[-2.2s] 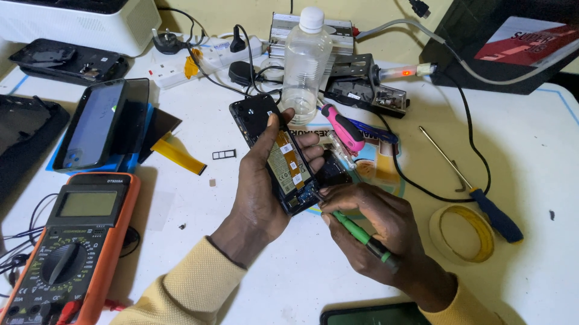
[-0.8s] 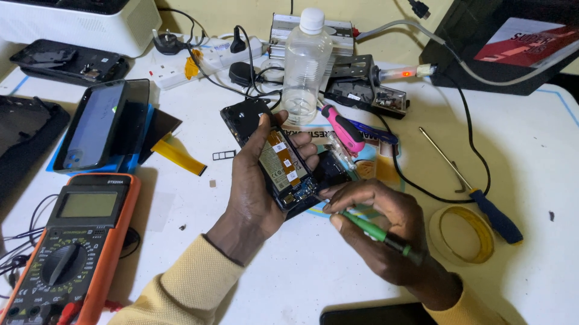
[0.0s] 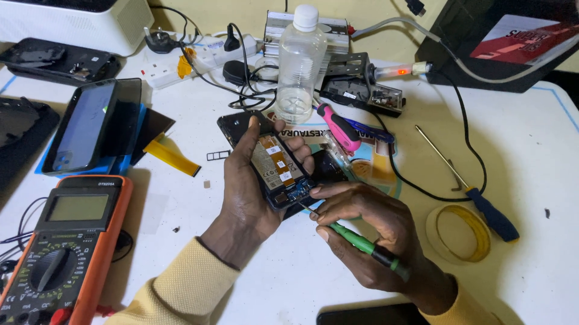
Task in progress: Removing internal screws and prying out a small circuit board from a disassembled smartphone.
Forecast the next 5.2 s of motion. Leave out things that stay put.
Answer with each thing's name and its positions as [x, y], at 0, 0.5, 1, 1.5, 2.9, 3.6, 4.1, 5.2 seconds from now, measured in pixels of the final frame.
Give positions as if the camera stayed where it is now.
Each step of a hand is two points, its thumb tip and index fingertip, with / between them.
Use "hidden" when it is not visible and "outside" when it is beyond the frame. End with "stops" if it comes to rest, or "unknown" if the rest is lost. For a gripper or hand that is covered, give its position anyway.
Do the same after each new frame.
green precision screwdriver: [356, 240] [359, 236] [352, 235] [357, 233] [372, 231] [373, 220] [369, 227] [366, 236]
left hand: [253, 118]/[281, 124] [253, 120]/[281, 128] [252, 125]/[279, 128] [250, 126]/[278, 126] [258, 119]/[284, 114] [258, 127]/[286, 118] [257, 128]/[287, 121] [260, 116]/[284, 104]
right hand: [320, 228]/[321, 227] [325, 222]/[321, 219] [324, 221]/[317, 219] [322, 221]/[325, 217] [332, 216]/[339, 210] [330, 211]/[340, 208] [329, 213]/[338, 208] [328, 221]/[336, 215]

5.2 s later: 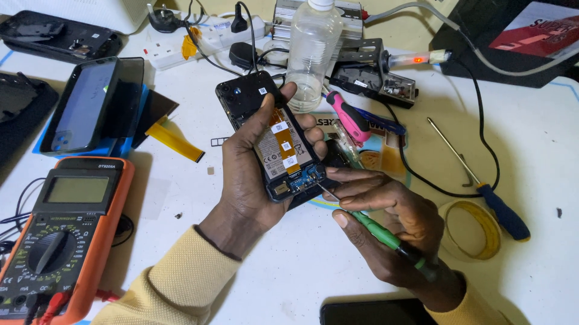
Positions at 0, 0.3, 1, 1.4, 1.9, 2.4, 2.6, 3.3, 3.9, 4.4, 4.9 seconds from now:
opened black smartphone: [272, 140] [274, 141] [277, 146] [283, 151] [274, 140] [272, 135] [272, 132] [274, 134] [276, 137] stops
green precision screwdriver: [378, 231] [376, 232] [375, 231] [373, 240] [370, 234] [370, 237] [370, 237] [374, 237] [384, 201] [387, 201] [379, 240]
left hand: [270, 100]/[295, 90] [271, 101]/[295, 92] [269, 108]/[296, 99] [273, 116]/[304, 110] [268, 102]/[299, 92] [267, 96]/[303, 79] [267, 94]/[305, 74] [266, 99]/[305, 76] [260, 102]/[296, 82] [259, 102]/[291, 83] [261, 104]/[290, 87]
right hand: [338, 214]/[348, 208] [339, 215]/[348, 210] [335, 211]/[347, 208] [338, 211]/[341, 209] [331, 211]/[339, 208] [331, 217]/[342, 210] [335, 219]/[344, 212] [331, 219]/[344, 214] [358, 203]/[353, 191] [355, 199]/[352, 190] [347, 227]/[350, 217]

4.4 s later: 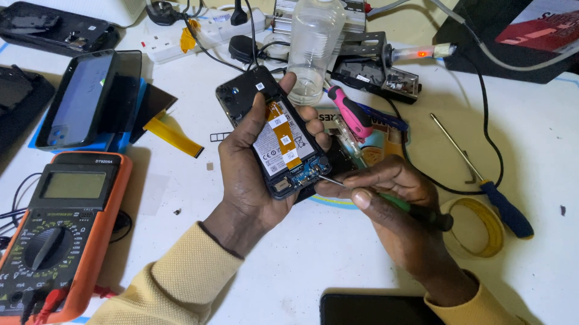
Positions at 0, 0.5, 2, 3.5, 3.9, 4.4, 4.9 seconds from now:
opened black smartphone: [274, 134] [273, 136] [274, 140] [274, 139] [278, 140] [281, 147] [273, 136]
green precision screwdriver: [391, 200] [383, 240] [366, 247] [366, 251] stops
small blue circuit board: [308, 172] [308, 175] [309, 182] [312, 183] stops
left hand: [260, 97]/[292, 78] [262, 99]/[292, 82] [265, 102]/[296, 82] [262, 98]/[299, 79] [265, 101]/[308, 79] [266, 108]/[304, 92] [272, 103]/[302, 77]
right hand: [358, 198]/[355, 189] [350, 227]/[353, 216] [338, 230]/[338, 219] [329, 232]/[338, 226] [331, 246]/[326, 226] [325, 242]/[331, 229] [326, 225]/[334, 221]

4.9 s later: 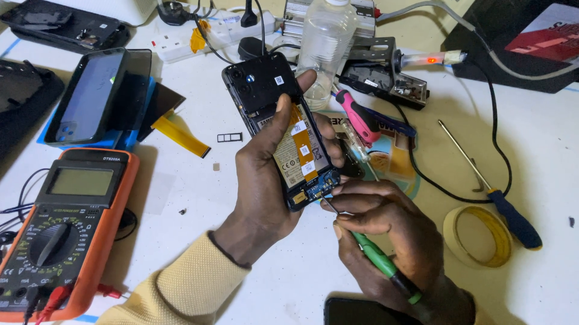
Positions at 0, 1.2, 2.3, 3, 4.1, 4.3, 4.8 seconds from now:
opened black smartphone: [283, 135] [285, 138] [287, 145] [265, 121] [309, 141] stops
green precision screwdriver: [373, 253] [370, 269] [366, 258] [389, 209] [403, 204] [402, 204] [396, 205]
small blue circuit board: [322, 186] [323, 187] [312, 225] [304, 239] stops
left hand: [284, 101]/[313, 76] [277, 99]/[317, 76] [278, 103]/[308, 92] [271, 89]/[295, 72] [329, 121]/[348, 87] [330, 122]/[345, 86] [303, 104]/[346, 91]
right hand: [335, 225]/[343, 221] [340, 241]/[340, 228] [331, 229]/[339, 222] [350, 197]/[350, 191] [359, 190]/[352, 188] [360, 190]/[351, 187] [353, 193]/[348, 192]

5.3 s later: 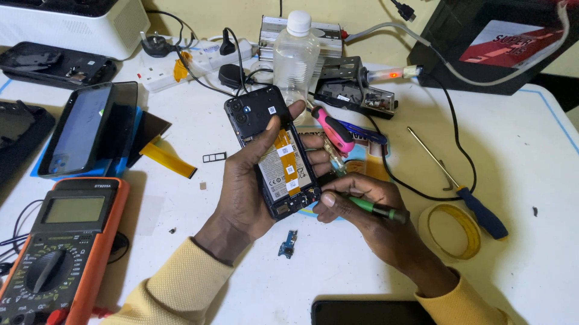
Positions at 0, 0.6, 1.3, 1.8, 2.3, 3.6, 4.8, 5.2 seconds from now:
opened black smartphone: [273, 154] [274, 154] [277, 151] [275, 146] [282, 151] [282, 150] [281, 148] [289, 149]
green precision screwdriver: [365, 205] [361, 197] [355, 201] [354, 200] [359, 197] [351, 198] [351, 187] [364, 190]
left hand: [274, 122]/[306, 106] [271, 118]/[301, 105] [236, 107]/[305, 108] [231, 109]/[302, 103] [242, 112]/[315, 106] [232, 111]/[308, 103] [274, 118]/[300, 103] [300, 132]/[309, 130]
right hand: [326, 198]/[320, 197] [329, 190]/[323, 184] [320, 201]/[321, 184] [317, 196]/[320, 180] [318, 193]/[328, 184] [316, 194]/[318, 190] [316, 186]/[317, 181] [332, 182]/[324, 184]

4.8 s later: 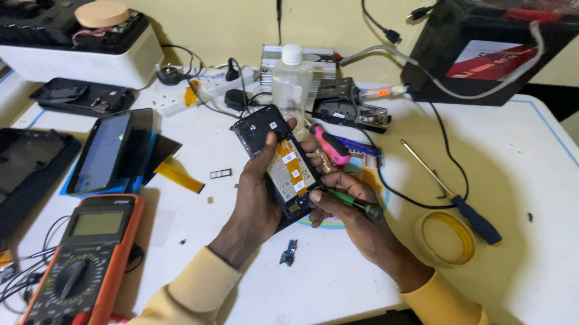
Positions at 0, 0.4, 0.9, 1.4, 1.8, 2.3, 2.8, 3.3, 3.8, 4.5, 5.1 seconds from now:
opened black smartphone: [278, 162] [286, 163] [286, 165] [282, 160] [281, 163] [278, 171] [268, 185] [277, 195] [291, 174] stops
green precision screwdriver: [345, 197] [356, 199] [351, 203] [353, 200] [358, 196] [362, 200] [321, 256] [357, 214] [412, 199] [438, 215] [432, 214]
small blue circuit board: [289, 253] [289, 253] [289, 253] [289, 253] [289, 253] [289, 253] [287, 257] [314, 212] [346, 184] [366, 210] [361, 206]
left hand: [271, 136]/[295, 122] [294, 148]/[303, 146] [298, 152]/[307, 144] [298, 151]/[304, 152] [297, 153]/[306, 152] [299, 155]/[303, 143] [291, 175]/[262, 143] [299, 188]/[279, 153] [337, 197]/[342, 183] [343, 200]/[350, 193] [345, 203]/[344, 193]
right hand: [312, 197]/[314, 192] [326, 192]/[320, 194] [317, 193]/[319, 197] [324, 197]/[324, 193] [328, 187]/[324, 181] [329, 188]/[336, 191] [291, 257]/[285, 252] [321, 216]/[323, 208] [364, 185]/[368, 175] [380, 216]/[400, 192] [377, 207]/[390, 192]

